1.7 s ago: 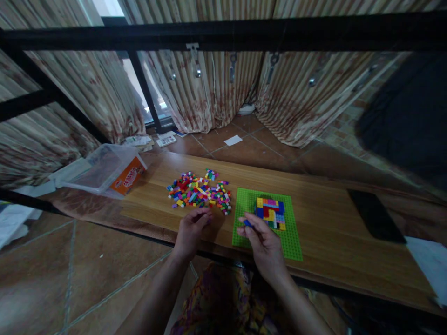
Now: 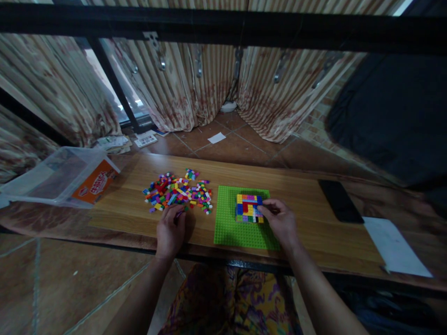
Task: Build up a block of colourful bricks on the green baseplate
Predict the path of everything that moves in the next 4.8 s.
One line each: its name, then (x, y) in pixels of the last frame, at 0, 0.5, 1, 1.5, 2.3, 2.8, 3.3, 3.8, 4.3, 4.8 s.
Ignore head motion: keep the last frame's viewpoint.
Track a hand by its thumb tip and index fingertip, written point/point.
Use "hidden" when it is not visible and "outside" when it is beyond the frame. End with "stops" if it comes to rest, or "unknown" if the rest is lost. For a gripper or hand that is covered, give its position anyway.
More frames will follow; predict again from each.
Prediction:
small dark blue brick: (256, 206) (256, 206) (256, 206) (258, 209) (257, 210) (196, 214) stops
small pink-purple brick: (178, 215) (178, 215) (178, 215) (176, 216) (180, 213) (181, 218) (181, 223) (185, 223) hidden hidden
left hand: (185, 213)/(185, 209) (184, 212)/(185, 208) (185, 212)/(185, 208) (183, 212)/(183, 208) (183, 215)/(185, 206) (184, 218)/(186, 220) (185, 221)/(186, 222) (189, 222)/(190, 224) (190, 216)/(191, 213) (185, 208)/(190, 202)
right hand: (259, 206)/(262, 204) (273, 207)/(270, 206) (260, 210)/(256, 205) (259, 210)/(257, 209) (260, 210)/(260, 210) (199, 215)/(197, 220) (185, 217)/(185, 220) (192, 218)/(191, 223) (201, 216)/(197, 212) (206, 214)/(199, 212)

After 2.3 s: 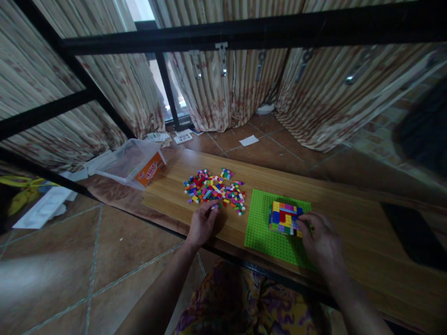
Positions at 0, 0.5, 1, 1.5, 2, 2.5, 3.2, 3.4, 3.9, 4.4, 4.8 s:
small dark blue brick: (296, 221) (231, 211) (230, 211) (230, 210) (229, 209) (229, 208) hidden hidden hidden hidden hidden
small pink-purple brick: (214, 207) (216, 212) (217, 217) (220, 218) hidden hidden hidden hidden hidden hidden hidden
left hand: (218, 210)/(219, 202) (219, 213)/(220, 215) (222, 215)/(221, 217) (225, 217)/(224, 219) (223, 212)/(224, 210) (219, 203)/(224, 199) (211, 188)/(217, 186) (217, 193)/(221, 192) (227, 220)/(232, 221) (218, 195)/(220, 191) (219, 180)/(221, 177)
right hand: (301, 221)/(299, 221) (233, 213)/(231, 217) (222, 212)/(220, 215) (228, 214)/(224, 219) (234, 215)/(230, 210) (239, 213)/(232, 210) (238, 215)/(231, 214) (237, 212)/(233, 208) (231, 214)/(229, 216) (235, 203)/(232, 201) (241, 210)/(236, 210)

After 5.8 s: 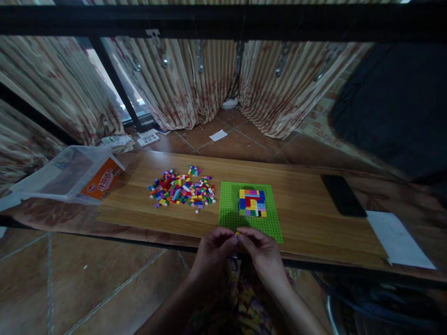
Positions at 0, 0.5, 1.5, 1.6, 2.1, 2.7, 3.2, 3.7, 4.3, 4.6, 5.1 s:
small yellow brick: (237, 234) (240, 242) (264, 222) (265, 221) (261, 222) (257, 223) (207, 217) (194, 208) (195, 215) stops
small lilac brick: (235, 236) (238, 246) hidden hidden hidden hidden hidden hidden hidden hidden hidden
small yellow brick: hidden hidden hidden hidden hidden hidden hidden (185, 211) (193, 216) stops
left hand: (240, 238)/(237, 238) (246, 249)/(241, 251) (184, 205)/(184, 198) (180, 203)/(179, 196) (154, 203)/(156, 195) (168, 212)/(169, 202) (171, 210)/(175, 205) (186, 215)/(185, 210) (193, 216)/(193, 215) (190, 213)/(192, 210) (190, 215)/(192, 215)
right hand: (239, 234)/(237, 230) (241, 243)/(239, 246) (264, 225)/(264, 223) (265, 224)/(266, 222) (260, 225)/(262, 223) (256, 227)/(258, 224) (208, 219)/(205, 222) (197, 211)/(196, 208) (196, 210)/(197, 214) (192, 206)/(194, 211) (196, 207)/(197, 212)

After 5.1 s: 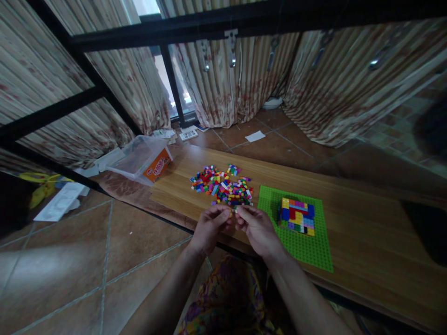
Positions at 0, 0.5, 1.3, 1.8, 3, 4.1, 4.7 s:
small light blue brick: hidden hidden hidden hidden hidden (250, 221) (301, 230)
left hand: (232, 213)/(231, 212) (231, 214)/(228, 213) (228, 213)/(230, 207) (212, 208)/(214, 201) (214, 206)/(218, 202) (250, 218)/(247, 221) (233, 196)/(234, 197)
right hand: (238, 206)/(236, 210) (239, 203)/(236, 201) (251, 222)/(245, 221) (245, 212)/(239, 210) (236, 174)/(234, 172) (249, 225)/(247, 221) (303, 237)/(299, 228)

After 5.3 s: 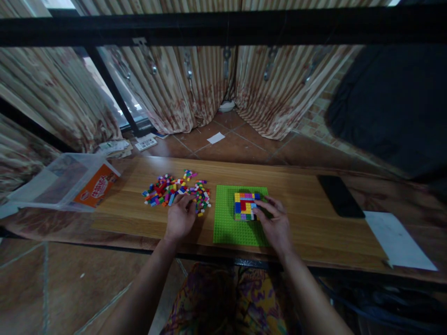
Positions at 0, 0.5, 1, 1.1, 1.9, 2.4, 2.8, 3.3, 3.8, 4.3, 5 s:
small yellow brick: hidden hidden hidden hidden hidden hidden (200, 216) (198, 221) (245, 223) (258, 206) (262, 201)
left hand: (194, 202)/(197, 199) (253, 225)/(253, 208) (253, 222)/(254, 205) (253, 221)/(254, 205) (235, 235)/(235, 213) (175, 228)/(175, 217) (178, 220)/(181, 215) stops
right hand: (255, 209)/(255, 203) (265, 206)/(264, 200) (258, 205)/(259, 201) (258, 205)/(259, 200) (281, 220)/(278, 216) (225, 239)/(221, 234) (202, 218)/(197, 218) (201, 220)/(197, 224) (249, 225)/(245, 223) (261, 207)/(258, 206) (262, 202)/(263, 198)

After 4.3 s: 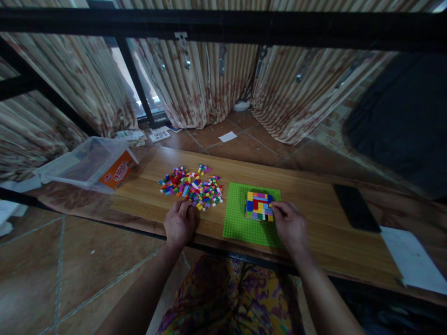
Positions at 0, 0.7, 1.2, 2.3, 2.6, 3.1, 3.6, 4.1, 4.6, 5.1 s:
small yellow brick: hidden hidden hidden (199, 207) (199, 207) (203, 207) (277, 216) (271, 207) stops
right hand: (274, 207)/(270, 206) (275, 203)/(275, 199) (269, 203)/(272, 200) (204, 215)/(202, 211) (200, 212)/(200, 205) (204, 212)/(202, 209) (276, 219)/(276, 215) (274, 211)/(269, 209) (275, 207)/(275, 206) (270, 205)/(273, 206)

